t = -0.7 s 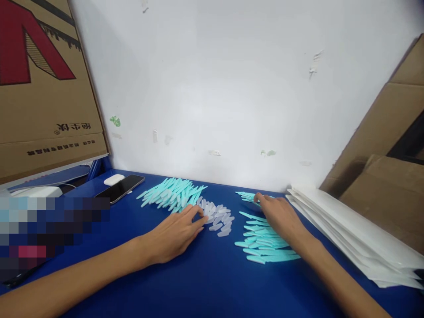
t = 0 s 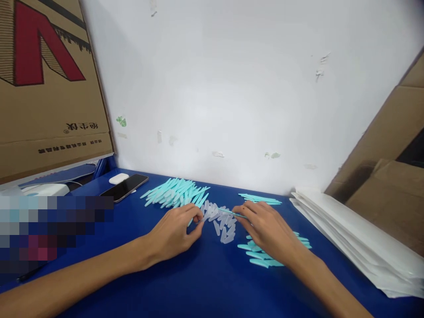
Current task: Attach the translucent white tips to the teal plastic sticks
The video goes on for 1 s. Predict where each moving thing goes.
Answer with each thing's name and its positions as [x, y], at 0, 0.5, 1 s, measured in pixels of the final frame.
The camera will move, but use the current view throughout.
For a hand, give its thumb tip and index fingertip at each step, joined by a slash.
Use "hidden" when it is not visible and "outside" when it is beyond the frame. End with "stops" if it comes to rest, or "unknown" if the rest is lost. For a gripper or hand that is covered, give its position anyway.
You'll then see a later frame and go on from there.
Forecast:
teal plastic stick: [233, 214] [223, 220] [218, 220]
left hand: [201, 224]/[201, 225] [205, 214]/[205, 213] [208, 214]/[206, 214]
right hand: [240, 217]/[233, 212] [232, 225]/[224, 219] [230, 225]/[222, 219]

